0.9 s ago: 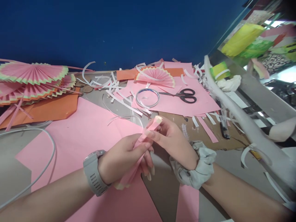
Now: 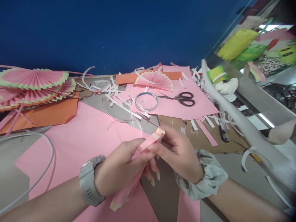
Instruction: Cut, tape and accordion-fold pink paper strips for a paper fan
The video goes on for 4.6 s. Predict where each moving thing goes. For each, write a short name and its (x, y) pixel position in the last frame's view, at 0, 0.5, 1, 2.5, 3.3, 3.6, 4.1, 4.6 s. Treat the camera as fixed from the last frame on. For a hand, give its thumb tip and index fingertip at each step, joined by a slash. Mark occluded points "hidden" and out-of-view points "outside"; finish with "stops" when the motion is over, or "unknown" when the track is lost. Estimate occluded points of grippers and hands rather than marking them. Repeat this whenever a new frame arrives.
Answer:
pleated pink paper with yellow edges: (138, 162) (140, 160) (135, 165) (150, 176) (143, 168) (143, 168) (153, 174) (163, 196)
left hand: (155, 150)/(155, 165) (158, 153)/(155, 170) (154, 143)/(154, 159) (154, 152)/(154, 166) (144, 144)/(148, 146) (141, 143)/(146, 147) (150, 161)/(154, 158) (157, 183)/(165, 181)
right hand: (148, 144)/(155, 147) (155, 142)/(159, 152) (150, 130)/(155, 141) (187, 146)/(152, 138) (157, 138)/(158, 152) (156, 139)/(157, 152) (160, 170)/(166, 175) (165, 194)/(176, 203)

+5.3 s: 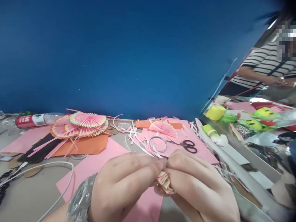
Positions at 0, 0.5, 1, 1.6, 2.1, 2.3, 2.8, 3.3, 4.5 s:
pleated pink paper with yellow edges: (163, 183) (168, 181) (166, 176) (161, 162) (158, 160) (155, 159) (158, 155) (165, 150) (163, 151)
left hand: (150, 184)/(172, 173) (153, 180)/(180, 172) (154, 173)/(175, 170) (162, 169)/(164, 173) (162, 159)/(165, 181) (161, 159)/(164, 176) (162, 164)/(167, 174) (157, 171)/(151, 165) (158, 159)/(160, 169)
right hand: (165, 178)/(161, 190) (167, 174)/(167, 164) (167, 174)/(162, 176) (167, 154)/(168, 158) (162, 143)/(164, 153) (155, 147)/(160, 158) (164, 137)/(170, 148) (179, 135)/(180, 146) (162, 137)/(167, 147)

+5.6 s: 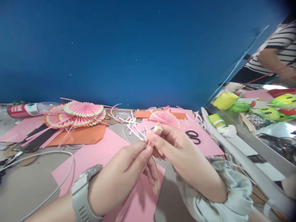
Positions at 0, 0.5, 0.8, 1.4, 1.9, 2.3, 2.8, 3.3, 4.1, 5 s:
pleated pink paper with yellow edges: (149, 150) (169, 142) (166, 139) (162, 147) (175, 130) (179, 142) (184, 159) (179, 156) (163, 151) (179, 155)
left hand: (153, 146)/(160, 165) (158, 169)/(148, 173) (147, 160)/(145, 170) (160, 167)/(148, 181) (160, 166)/(152, 152) (165, 175)/(160, 160) (171, 177)/(170, 196) (166, 173)/(151, 197) (159, 159)/(168, 171) (179, 195)/(185, 181)
right hand: (150, 131)/(158, 145) (188, 117)/(183, 129) (184, 113)/(185, 127) (164, 124)/(173, 135) (188, 109)/(196, 126) (198, 117)/(194, 128) (200, 124)/(190, 138) (206, 118)/(194, 133) (169, 121)/(177, 134) (186, 103)/(192, 120)

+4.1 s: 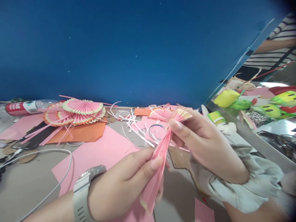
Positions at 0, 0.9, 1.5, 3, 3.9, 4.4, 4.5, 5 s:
pleated pink paper with yellow edges: (163, 148) (180, 152) (183, 160) (152, 150) (152, 147) (157, 147) (155, 145) (163, 152)
left hand: (160, 156)/(168, 168) (180, 192)/(185, 178) (177, 208)/(186, 213) (158, 150)/(155, 170) (152, 151)/(155, 176) (158, 150)/(164, 178) (156, 150)/(161, 179) (166, 162)/(177, 192)
right hand: (170, 118)/(179, 131) (188, 100)/(193, 117) (185, 104)/(191, 121) (152, 135)/(161, 147) (153, 136)/(160, 150) (156, 133)/(165, 144) (154, 139)/(165, 150) (161, 128)/(174, 143)

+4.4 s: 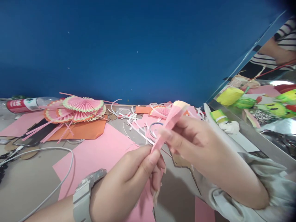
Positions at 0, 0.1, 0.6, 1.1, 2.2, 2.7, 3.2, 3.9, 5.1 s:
pleated pink paper with yellow edges: (158, 145) (156, 142) (164, 149) (164, 145) (171, 136) (183, 126) (175, 121) (172, 130) (158, 135)
left hand: (159, 148)/(165, 176) (157, 147)/(161, 176) (167, 160)/(178, 190) (160, 156)/(172, 194) (160, 159)/(171, 191) (156, 151)/(163, 174) (153, 148)/(154, 168) (157, 155)/(162, 172) (151, 150)/(154, 162)
right hand: (157, 131)/(167, 141) (155, 136)/(166, 147) (162, 125)/(175, 141) (165, 124)/(180, 142) (172, 113)/(184, 132) (195, 103)/(197, 120) (147, 134)/(155, 167) (171, 112)/(186, 126) (165, 108)/(171, 118)

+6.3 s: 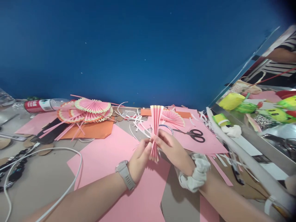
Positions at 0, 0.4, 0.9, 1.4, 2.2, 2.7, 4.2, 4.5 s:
pleated pink paper with yellow edges: (155, 134) (154, 149) (155, 146) (154, 144) (151, 153) (153, 150) (158, 150) (158, 150)
left hand: (150, 141)/(155, 141) (153, 141)/(152, 145) (150, 139)/(149, 144) (147, 136)/(145, 141) (155, 144)/(155, 141) (149, 139)/(155, 146) (158, 147)/(158, 152) (155, 148)/(156, 153)
right hand: (152, 137)/(156, 143) (154, 149)/(156, 157) (161, 142)/(160, 149) (162, 141)/(163, 146) (157, 147)/(157, 152) (159, 144)/(161, 150) (160, 145)/(158, 146) (159, 146)/(159, 147)

